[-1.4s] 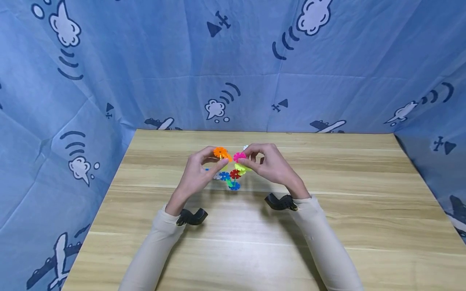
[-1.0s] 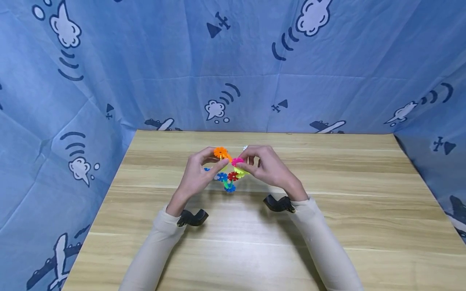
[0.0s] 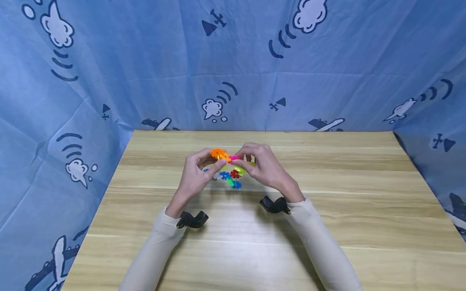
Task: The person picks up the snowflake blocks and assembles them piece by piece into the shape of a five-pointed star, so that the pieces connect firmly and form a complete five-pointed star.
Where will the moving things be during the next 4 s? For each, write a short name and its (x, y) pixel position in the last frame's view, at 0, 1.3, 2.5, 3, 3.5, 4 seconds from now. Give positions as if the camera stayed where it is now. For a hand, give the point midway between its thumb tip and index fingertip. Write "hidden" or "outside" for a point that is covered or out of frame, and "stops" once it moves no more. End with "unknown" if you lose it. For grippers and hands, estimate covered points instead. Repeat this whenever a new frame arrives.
multicolored snowflake block assembly: (230, 171) (211, 157) (202, 151) (208, 155) (222, 164) (228, 169)
pink snowflake block: (234, 158) (209, 146) (197, 140) (204, 143) (221, 153) (228, 157)
small blue and yellow snowflake block cluster: hidden (206, 177) (217, 172) (238, 153) (248, 136) (243, 143)
left hand: (233, 158) (212, 145) (200, 139) (208, 143) (225, 153) (232, 156)
right hand: (241, 164) (245, 153) (224, 175) (245, 155) (256, 142) (249, 147)

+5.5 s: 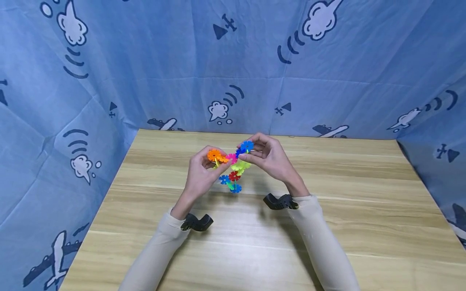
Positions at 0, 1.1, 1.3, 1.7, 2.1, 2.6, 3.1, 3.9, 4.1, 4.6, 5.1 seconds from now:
pink snowflake block: (232, 158) (228, 155) (229, 157) (231, 163) (223, 169) (218, 168) (215, 166) hidden hidden hidden hidden
small blue and yellow snowflake block cluster: (245, 149) (239, 146) (240, 147) (237, 153) (229, 159) (217, 151) (214, 149) (217, 153) (216, 152) (216, 152) (220, 154)
white snowflake block: hidden hidden hidden hidden hidden hidden hidden (250, 150) (253, 160) (255, 168) (254, 154)
right hand: (250, 153) (253, 145) (253, 148) (249, 152) (241, 159) (242, 163) (245, 162) (260, 159) (262, 163) (264, 169) (263, 157)

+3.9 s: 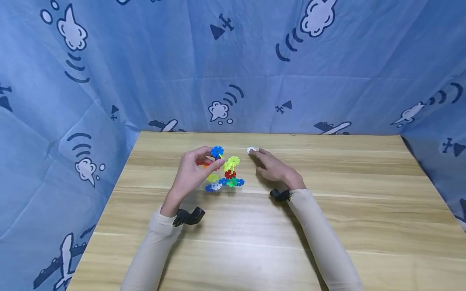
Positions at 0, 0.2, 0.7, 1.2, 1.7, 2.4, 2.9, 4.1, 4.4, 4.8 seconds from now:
white snowflake block: (251, 150) (254, 159) (257, 167) (255, 153) (239, 151) (235, 162) (234, 164) (232, 161) (232, 159) (233, 158)
right hand: (261, 158) (263, 161) (265, 168) (264, 156) (249, 154) (245, 166) (241, 168) (240, 164) (239, 162) (238, 160)

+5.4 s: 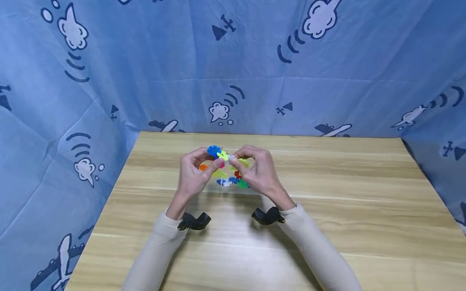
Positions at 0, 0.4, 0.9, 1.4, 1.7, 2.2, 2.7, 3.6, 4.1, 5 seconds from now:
multicolored snowflake block assembly: (227, 171) (226, 171) (229, 172) (225, 168) (223, 168) (226, 166) (227, 166) (230, 167) (229, 167) (235, 163)
pink snowflake block: (221, 165) (222, 166) (215, 162) (211, 158) (212, 159) (208, 158) (211, 160) (216, 161) (215, 161) (225, 154)
small blue and yellow snowflake block cluster: (216, 152) (217, 153) (216, 150) (212, 147) (213, 147) (210, 147) (213, 150) (212, 150) (212, 151) (226, 138)
white snowflake block: (232, 158) (232, 158) (231, 156) (226, 154) (228, 155) (224, 154) (226, 157) (229, 155) (228, 155) (238, 148)
right hand: (238, 162) (238, 162) (238, 159) (238, 156) (234, 164) (243, 158) (243, 157) (246, 156) (244, 156) (261, 145)

